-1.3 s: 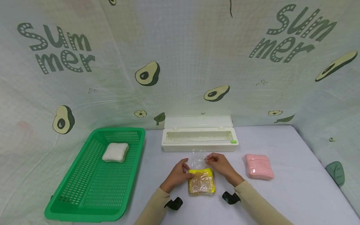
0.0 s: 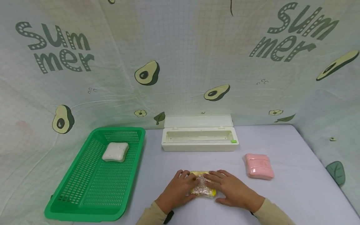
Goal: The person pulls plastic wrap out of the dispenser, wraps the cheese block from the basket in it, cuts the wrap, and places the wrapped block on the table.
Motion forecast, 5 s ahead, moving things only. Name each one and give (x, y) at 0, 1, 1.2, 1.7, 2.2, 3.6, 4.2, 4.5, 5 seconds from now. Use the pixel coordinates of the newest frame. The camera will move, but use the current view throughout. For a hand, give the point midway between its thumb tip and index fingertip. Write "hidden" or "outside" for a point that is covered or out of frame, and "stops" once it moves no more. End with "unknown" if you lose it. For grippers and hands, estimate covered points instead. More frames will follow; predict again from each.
yellow block in plastic wrap: (202, 184) (202, 183) (204, 183) (202, 181) (202, 181) (230, 190) (257, 198) (268, 197) (268, 199)
left hand: (200, 193) (199, 185) (197, 182) (193, 181) (197, 185) (223, 196) (250, 203) (259, 203) (237, 183)
right hand: (211, 195) (209, 177) (208, 172) (205, 180) (208, 185) (236, 194) (265, 206) (276, 205) (273, 188)

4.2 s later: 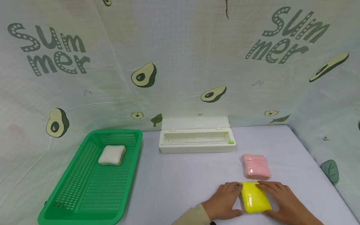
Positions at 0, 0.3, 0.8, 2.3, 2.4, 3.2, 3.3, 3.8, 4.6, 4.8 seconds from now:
yellow block in plastic wrap: (255, 198) (265, 196) (267, 199) stops
left hand: (248, 203) (256, 203) (235, 183) (175, 145) (175, 144) (171, 143) (170, 143) (168, 141) stops
right hand: (262, 205) (273, 204) (270, 188) (215, 145) (216, 144) (221, 141) (221, 141) (223, 140) (225, 141) (227, 142)

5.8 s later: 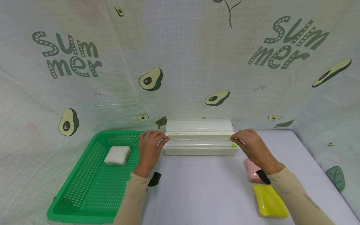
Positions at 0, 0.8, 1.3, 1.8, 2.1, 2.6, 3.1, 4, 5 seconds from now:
clear plastic wrap sheet: (200, 140) (200, 139) (201, 138) (202, 136) (202, 136) (203, 135) (204, 134) (206, 131) (207, 130)
left hand: (169, 140) (167, 138) (165, 137) (162, 135) (161, 134) (160, 132) (159, 130) (157, 126) (152, 123)
right hand: (235, 143) (240, 139) (245, 137) (248, 135) (251, 133) (254, 131) (259, 128) (270, 121) (281, 120)

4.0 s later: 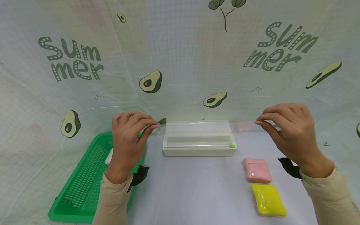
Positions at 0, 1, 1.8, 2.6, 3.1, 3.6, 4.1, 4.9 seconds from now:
white cheese block: (110, 157) (110, 157) (110, 157) (110, 157) (110, 157) (110, 157) (122, 155) (123, 155)
clear plastic wrap sheet: (204, 131) (205, 129) (205, 177) (202, 186) stops
left hand: (157, 125) (152, 122) (163, 201) outside outside (143, 163) (123, 153) (126, 157)
right hand: (263, 120) (272, 118) (269, 207) outside (238, 224) (239, 224) outside (239, 223)

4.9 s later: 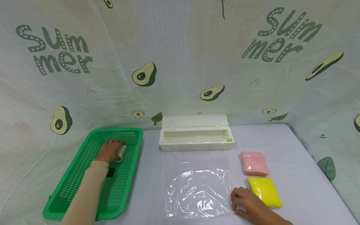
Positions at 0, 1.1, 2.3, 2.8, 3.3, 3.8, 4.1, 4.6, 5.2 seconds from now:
white cheese block: (117, 153) (127, 140) (197, 178) (206, 189) (205, 190) (201, 190) stops
clear plastic wrap sheet: (198, 184) (198, 184) (198, 184) (198, 184) (198, 184) (198, 184) (195, 181) (196, 176) (196, 175)
left hand: (121, 153) (131, 140) (205, 179) (217, 193) (219, 193) (189, 218) (181, 220) (177, 199) (173, 198)
right hand: (236, 217) (235, 216) (233, 218) (233, 218) (233, 219) (236, 218) (234, 215) (230, 194) (234, 187)

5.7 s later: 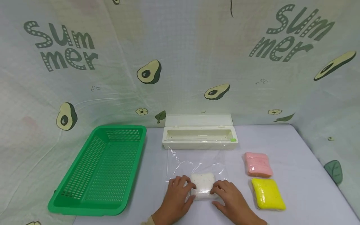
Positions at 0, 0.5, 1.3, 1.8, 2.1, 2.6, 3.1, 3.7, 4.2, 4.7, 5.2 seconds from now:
white cheese block: (203, 186) (203, 185) (203, 173) (202, 168) (202, 164) (203, 163) (204, 162) (205, 162) (199, 161) stops
clear plastic wrap sheet: (197, 174) (197, 173) (199, 166) (198, 165) (198, 162) (199, 161) (198, 161) (198, 161) (192, 161) stops
left hand: (196, 196) (201, 200) (200, 175) (201, 174) (201, 170) (203, 166) (202, 167) (205, 166) (228, 145) (239, 138) (234, 142)
right hand: (214, 202) (210, 196) (209, 178) (206, 173) (207, 172) (206, 168) (230, 142) (232, 140) (233, 140) stops

